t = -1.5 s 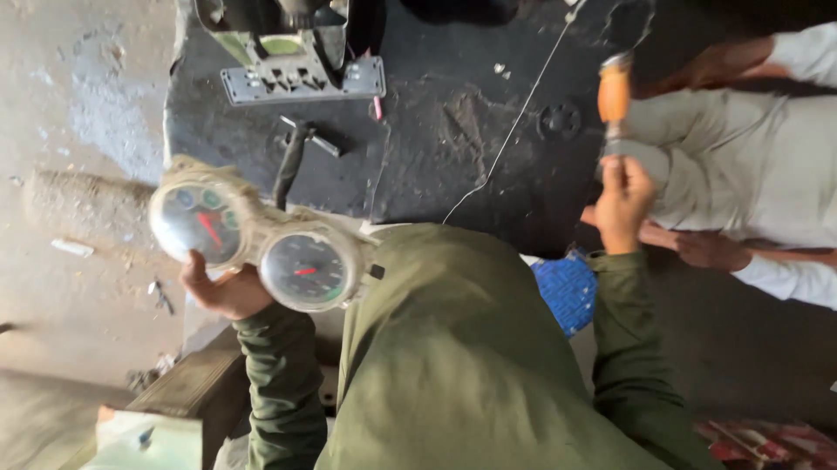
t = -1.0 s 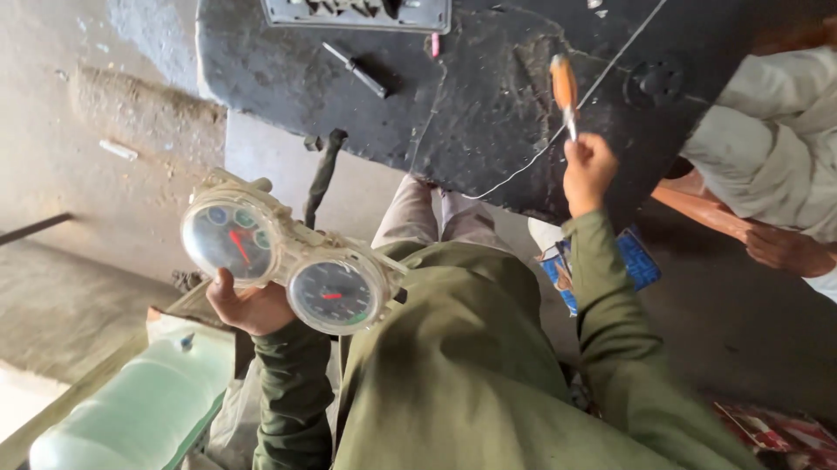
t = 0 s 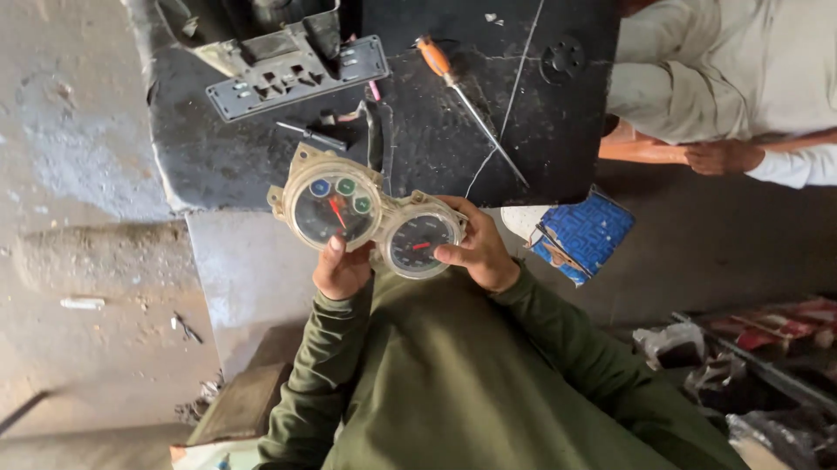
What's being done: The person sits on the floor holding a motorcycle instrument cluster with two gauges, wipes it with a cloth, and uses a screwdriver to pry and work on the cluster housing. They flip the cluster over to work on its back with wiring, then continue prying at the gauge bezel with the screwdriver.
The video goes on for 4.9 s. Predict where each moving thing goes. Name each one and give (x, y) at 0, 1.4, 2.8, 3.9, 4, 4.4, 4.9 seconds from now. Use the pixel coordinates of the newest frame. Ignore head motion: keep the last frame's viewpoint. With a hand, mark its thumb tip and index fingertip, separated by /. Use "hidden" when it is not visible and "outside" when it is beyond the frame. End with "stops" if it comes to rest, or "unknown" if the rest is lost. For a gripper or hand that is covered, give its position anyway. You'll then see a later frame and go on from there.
twin-gauge motorcycle instrument cluster: (375, 222) (429, 185) (459, 163) (412, 154) (403, 150) (425, 154) (435, 161)
left hand: (338, 239)/(345, 208) (422, 218)/(382, 188) (404, 189)/(412, 156) (371, 201)/(412, 111) (353, 199)/(415, 112) (387, 203)/(421, 121) (417, 199)/(419, 150)
right hand: (437, 253)/(428, 204) (464, 255)/(444, 197) (469, 250)/(451, 177) (398, 291)/(455, 192) (430, 294)/(471, 220) (536, 29)/outside (551, 86)/(524, 40)

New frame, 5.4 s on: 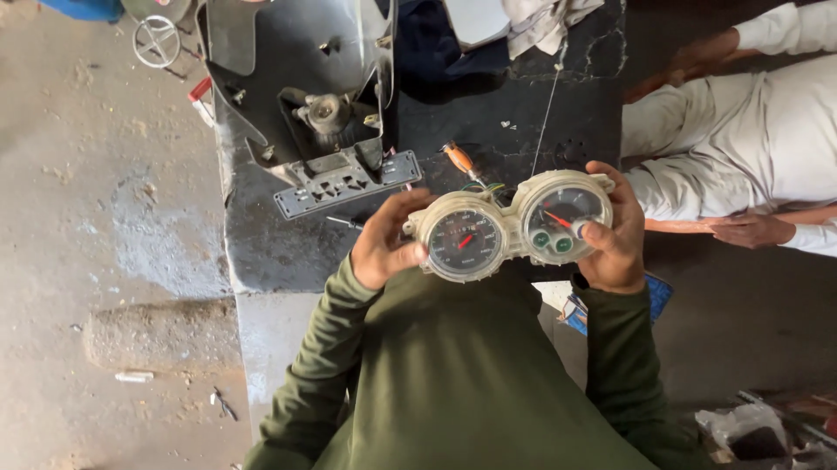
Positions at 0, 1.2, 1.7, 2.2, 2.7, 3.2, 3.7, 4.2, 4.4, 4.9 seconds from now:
twin-gauge motorcycle instrument cluster: (511, 228) (465, 221) (471, 229) (412, 249) (438, 271) (489, 246) (499, 231) (496, 237) (506, 236) (521, 245)
left hand: (426, 252)/(425, 193) (451, 209)/(479, 202) (434, 239)/(488, 190) (440, 226)/(483, 187) (392, 286)/(409, 246) (453, 224)/(487, 210) (461, 210)/(497, 202) (458, 212)/(491, 203) (462, 210)/(495, 203) (486, 228)/(513, 210)
right hand: (583, 224)/(585, 165) (464, 309)/(465, 301) (529, 317)/(539, 295) (557, 257)/(560, 225) (549, 251)/(545, 230) (569, 230)/(559, 222) (568, 280)/(573, 290) (563, 293)/(568, 301) (564, 253)/(562, 269) (551, 259)/(555, 241)

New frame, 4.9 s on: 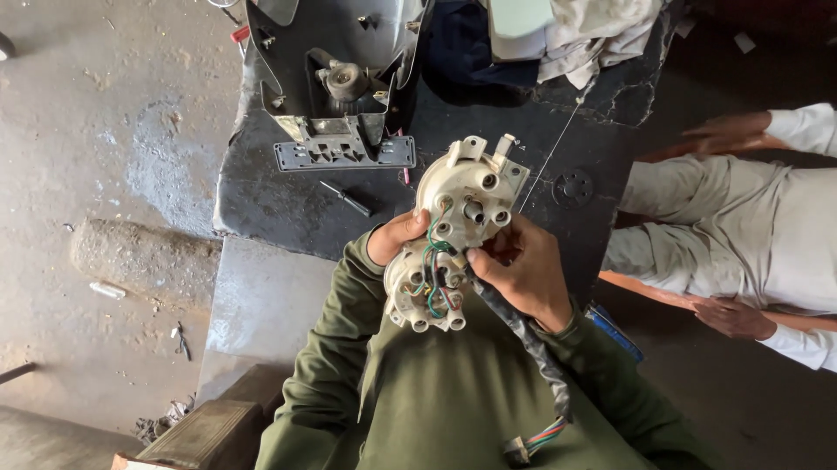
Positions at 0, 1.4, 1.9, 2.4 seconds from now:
long orange-handled screwdriver: hidden (511, 236) (690, 173) (681, 210)
left hand: (424, 210)/(461, 208) (418, 203)/(453, 204) (408, 201)/(453, 203) (416, 211)/(457, 215)
right hand: (470, 252)/(483, 240) (511, 246)/(518, 242) (799, 135)/(769, 118) (836, 210)/(826, 245)

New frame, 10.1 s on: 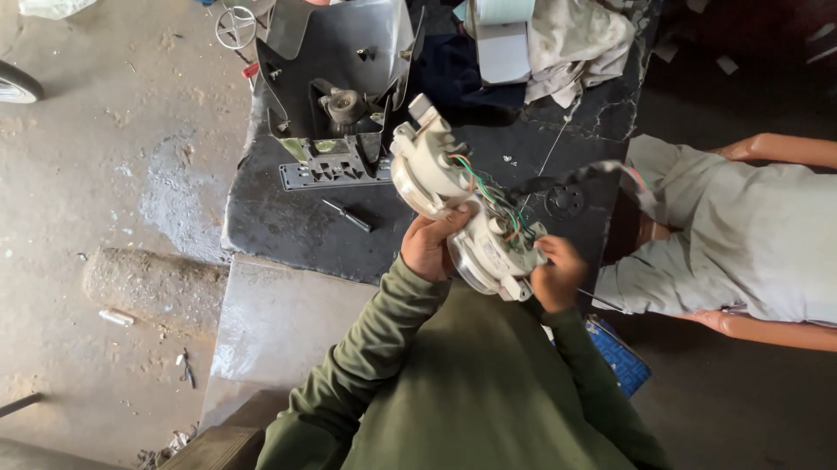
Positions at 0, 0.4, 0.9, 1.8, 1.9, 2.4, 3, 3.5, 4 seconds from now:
twin-gauge motorcycle instrument cluster: (464, 209) (442, 203) (432, 208) (397, 203) (399, 200) (404, 210) (408, 249) (376, 290) (340, 326)
left hand: (461, 211)/(472, 192) (446, 200)/(445, 190) (344, 212)/(336, 185) (333, 197)/(356, 190) (334, 194)/(358, 189) (338, 204)/(358, 194) (358, 244)/(374, 219) (323, 294)/(343, 279) (291, 361)/(309, 335)
right hand: (528, 251)/(539, 244) (474, 280)/(516, 215) (483, 220)/(490, 180) (447, 204)/(456, 177) (448, 204)/(455, 179) (460, 212)/(465, 190) (465, 266)/(474, 234) (489, 262)/(480, 260) (411, 110)/(415, 114)

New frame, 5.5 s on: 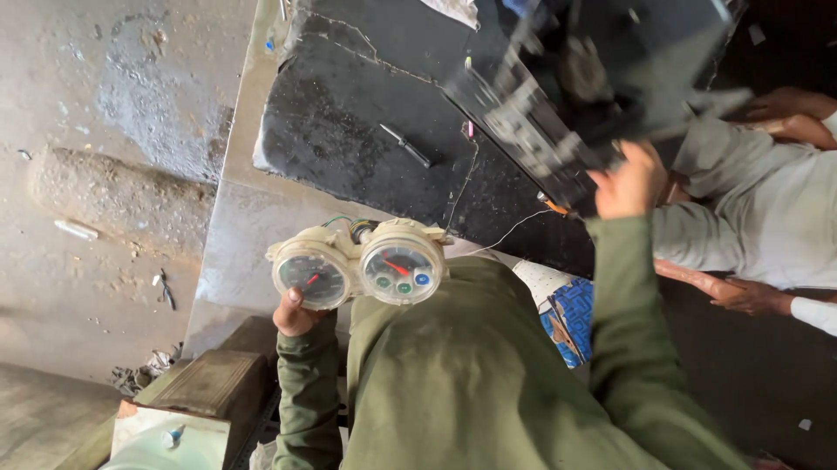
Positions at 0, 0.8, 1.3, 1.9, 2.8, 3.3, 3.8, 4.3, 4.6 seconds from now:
twin-gauge motorcycle instrument cluster: (357, 265) (329, 256) (401, 212) (500, 205) (460, 247) (456, 318) (389, 394) (272, 439) (247, 428)
long orange-handled screwdriver: (570, 214) (570, 214) (570, 214) (570, 214) (570, 214) (591, 231) (555, 278) (398, 143) (279, 358)
black headlight cowl with plate bracket: (588, 81) (487, 38) (471, 32) stops
left hand: (293, 292)/(314, 262) (269, 292)/(294, 250) (333, 224)/(364, 197) (440, 194)/(444, 168) (449, 238)/(468, 225) (405, 310)/(410, 294) (345, 396)/(335, 365) (254, 466)/(250, 430) (221, 444)/(233, 416)
right hand: (624, 144)/(620, 141) (520, 62)/(518, 64) (540, 185)/(531, 177) (580, 247)/(552, 206) (574, 308)/(598, 298) (571, 232)/(584, 219) (535, 261)/(542, 244) (339, 143)/(350, 137) (232, 357)/(240, 342)

